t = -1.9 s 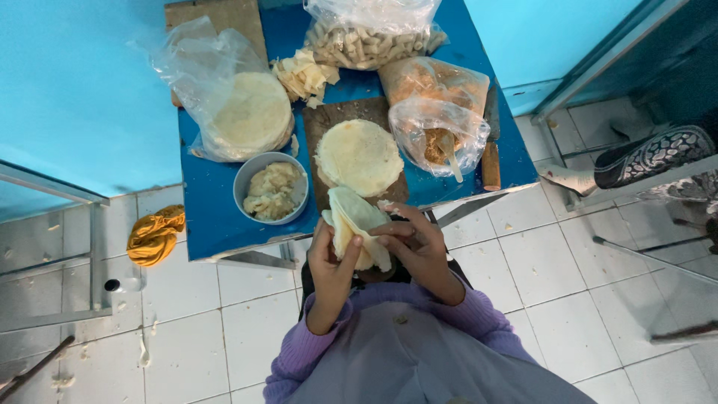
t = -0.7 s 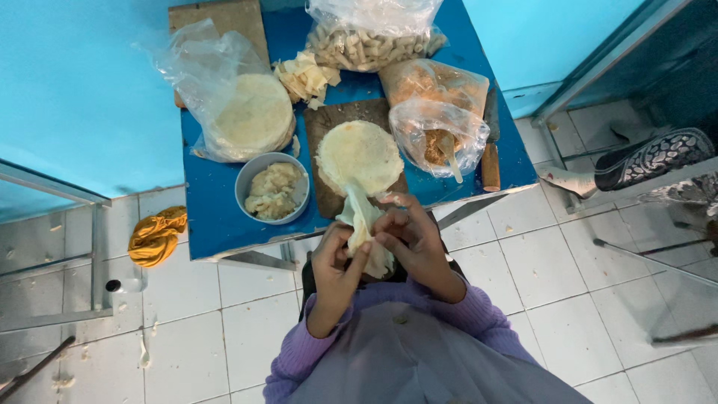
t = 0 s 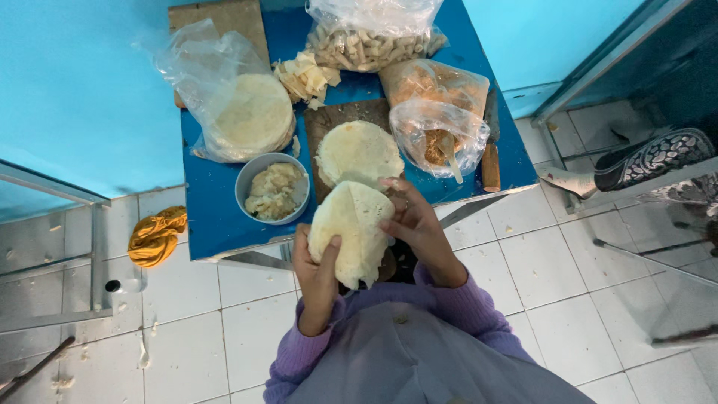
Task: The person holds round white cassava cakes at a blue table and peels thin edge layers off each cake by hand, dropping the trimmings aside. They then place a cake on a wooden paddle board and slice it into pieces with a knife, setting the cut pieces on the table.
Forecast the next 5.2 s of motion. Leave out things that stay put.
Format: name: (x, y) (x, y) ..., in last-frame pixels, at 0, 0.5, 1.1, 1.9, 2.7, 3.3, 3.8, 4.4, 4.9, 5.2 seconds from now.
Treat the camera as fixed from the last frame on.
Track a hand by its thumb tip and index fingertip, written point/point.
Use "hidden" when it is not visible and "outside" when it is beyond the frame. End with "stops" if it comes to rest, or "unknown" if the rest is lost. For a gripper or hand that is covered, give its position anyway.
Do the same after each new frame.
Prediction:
handheld stack of thin round wrappers: (348, 233) (269, 246) (251, 256) (363, 228) (361, 236) (358, 232) (357, 232) (355, 237) (305, 230) (233, 251)
thin round pale wrapper: (370, 224) (401, 211) (356, 156) stops
thin round pale wrapper: hidden hidden hidden hidden hidden hidden hidden (378, 229) (386, 215) (438, 194)
left hand: (337, 233)/(329, 235) (237, 265)/(245, 238) (226, 278)/(217, 252) (349, 243)/(356, 233) (357, 245)/(356, 236) (362, 243)/(352, 231) (344, 240)/(339, 236) (342, 240)/(340, 225) (278, 254)/(267, 225) (218, 282)/(198, 255)
right hand: (380, 225)/(385, 179) (427, 206)/(441, 170) (376, 175)/(352, 160) (364, 270)/(381, 223) (389, 241)/(400, 208) (379, 244)/(383, 205) (391, 225)/(399, 195) (378, 225)/(387, 187) (409, 211)/(422, 173) (437, 181)/(468, 144)

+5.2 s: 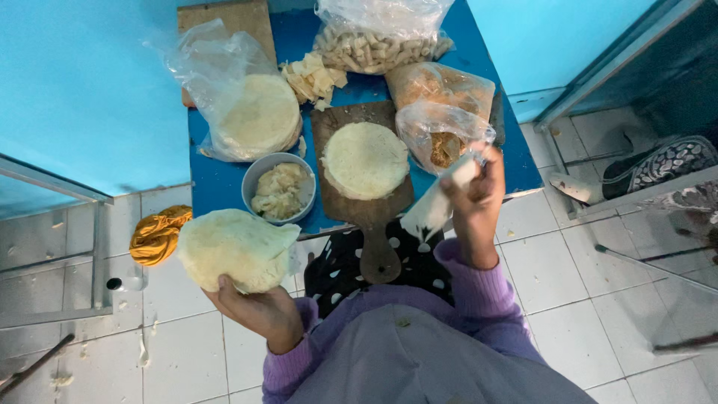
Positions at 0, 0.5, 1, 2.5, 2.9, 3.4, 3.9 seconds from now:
handheld stack of thin round wrappers: (237, 250) (261, 249) (337, 229) (308, 213) (275, 236) (309, 208) (304, 195)
thin round pale wrapper: (442, 196) (365, 156) stops
torn thin pale wrapper: hidden hidden hidden (377, 198) (396, 199) (314, 75) (314, 75)
left hand: (222, 281)/(202, 254) (245, 274)/(224, 248) (330, 241)/(323, 227) (281, 252)/(270, 224) (248, 270)/(230, 244) (270, 232)/(263, 194) (269, 208)/(255, 178)
right hand: (441, 183)/(473, 147) (377, 182)/(358, 162) (375, 205)/(380, 173) (422, 194)/(419, 171) (439, 188)/(435, 164) (392, 230)/(391, 185) (386, 232)/(395, 185)

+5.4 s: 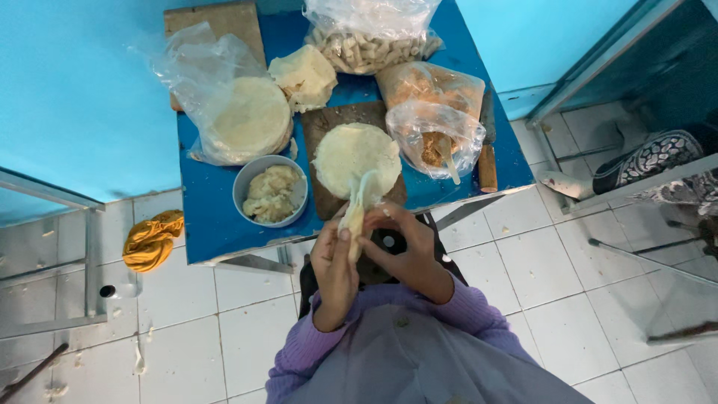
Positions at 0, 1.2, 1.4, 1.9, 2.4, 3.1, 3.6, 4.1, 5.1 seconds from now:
handheld stack of thin round wrappers: (357, 217) (355, 226) (357, 222) (343, 219) (318, 214) (219, 249) (223, 255) (280, 243) (352, 222)
thin round pale wrapper: hidden hidden hidden (358, 213) (373, 207) (419, 214) (359, 158) stops
left hand: (342, 233)/(350, 223) (349, 227)/(347, 226) (364, 244)/(353, 235) (324, 227)/(321, 229) (291, 233)/(290, 230) (227, 272)/(191, 274) (197, 285)/(180, 263) (254, 261)/(246, 240) (341, 238)/(344, 234)
right hand: (357, 242)/(377, 202) (372, 229)/(384, 191) (369, 236)/(384, 198) (377, 226)/(389, 188) (377, 223)/(407, 167) (422, 209)/(457, 161) (373, 187)/(343, 162) (388, 153)/(383, 122) (353, 255)/(365, 229)

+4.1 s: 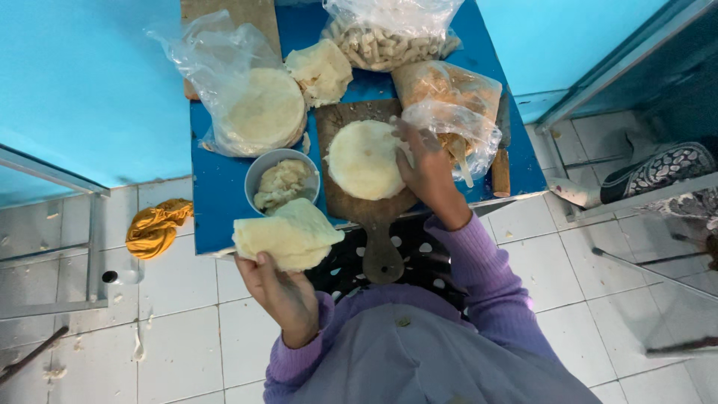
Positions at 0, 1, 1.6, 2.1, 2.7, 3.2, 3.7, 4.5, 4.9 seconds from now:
handheld stack of thin round wrappers: (287, 237) (360, 220) (354, 208) (357, 240) (344, 230) (306, 235) (232, 253) (265, 250) (284, 247)
thin round pale wrapper: hidden hidden hidden hidden (382, 218) (382, 214) (416, 216) (368, 157) (365, 158)
left hand: (261, 254)/(253, 232) (348, 235)/(350, 231) (321, 235)/(323, 220) (334, 257)/(348, 237) (320, 234)/(321, 219) (275, 244)/(270, 225) (199, 284)/(189, 259) (238, 270)/(228, 245) (256, 260)/(248, 237)
right hand: (399, 152)/(396, 120) (359, 253)/(374, 228) (411, 202)/(422, 180) (373, 238)/(373, 185) (390, 222)/(407, 175) (403, 203)/(420, 166) (438, 188)/(451, 159) (384, 191)/(366, 169) (389, 159)/(386, 129)

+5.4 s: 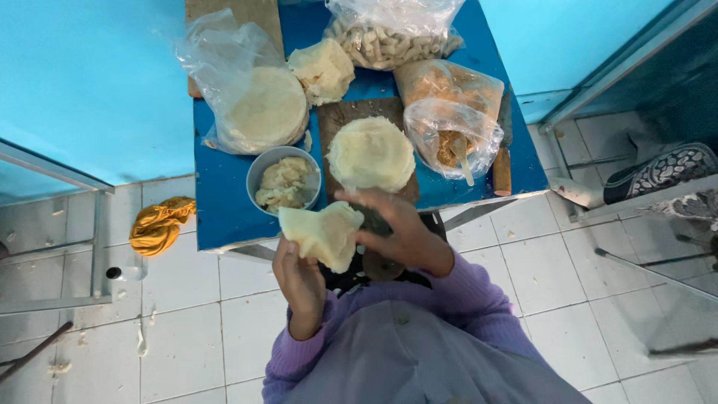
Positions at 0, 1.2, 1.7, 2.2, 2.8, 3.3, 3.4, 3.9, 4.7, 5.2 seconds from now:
handheld stack of thin round wrappers: (322, 233) (325, 229) (260, 272) (245, 275) (260, 267) (265, 265) (267, 265) (276, 255) (344, 237) (350, 245)
thin round pale wrapper: hidden (380, 205) (430, 198) (363, 145) (369, 156) stops
left hand: (289, 241)/(302, 217) (287, 243)/(282, 223) (223, 300)/(210, 267) (213, 289)/(212, 259) (234, 273)/(229, 248) (237, 270)/(236, 248) (240, 271)/(236, 246) (253, 261)/(253, 236) (343, 240)/(339, 238) (355, 241)/(348, 239)
right hand: (352, 238)/(352, 194) (418, 188)/(424, 168) (457, 180)/(469, 159) (373, 158)/(346, 145) (404, 179)/(388, 159) (398, 142)/(394, 112) (403, 137)/(399, 109) (355, 168)/(349, 132) (351, 256)/(364, 218) (364, 250)/(383, 203)

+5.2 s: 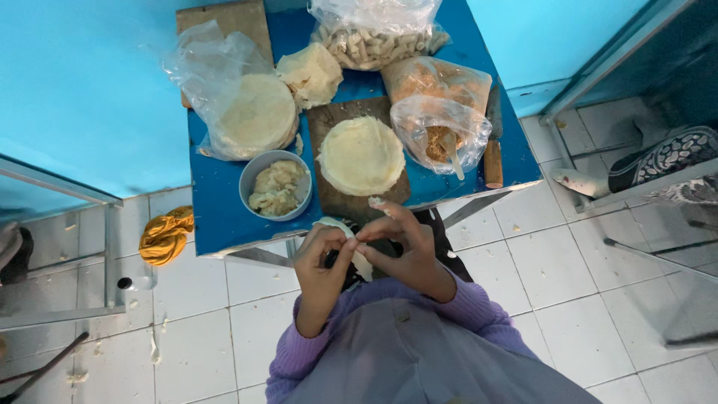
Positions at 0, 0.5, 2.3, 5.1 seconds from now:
handheld stack of thin round wrappers: (348, 245) (354, 247) (414, 227) (445, 218)
left hand: (353, 240)/(346, 239) (355, 238)/(351, 237) (542, 388)/(571, 362) unknown
right hand: (361, 249)/(377, 201) (366, 242)/(374, 190) (421, 219)/(446, 180) (441, 225)/(470, 184)

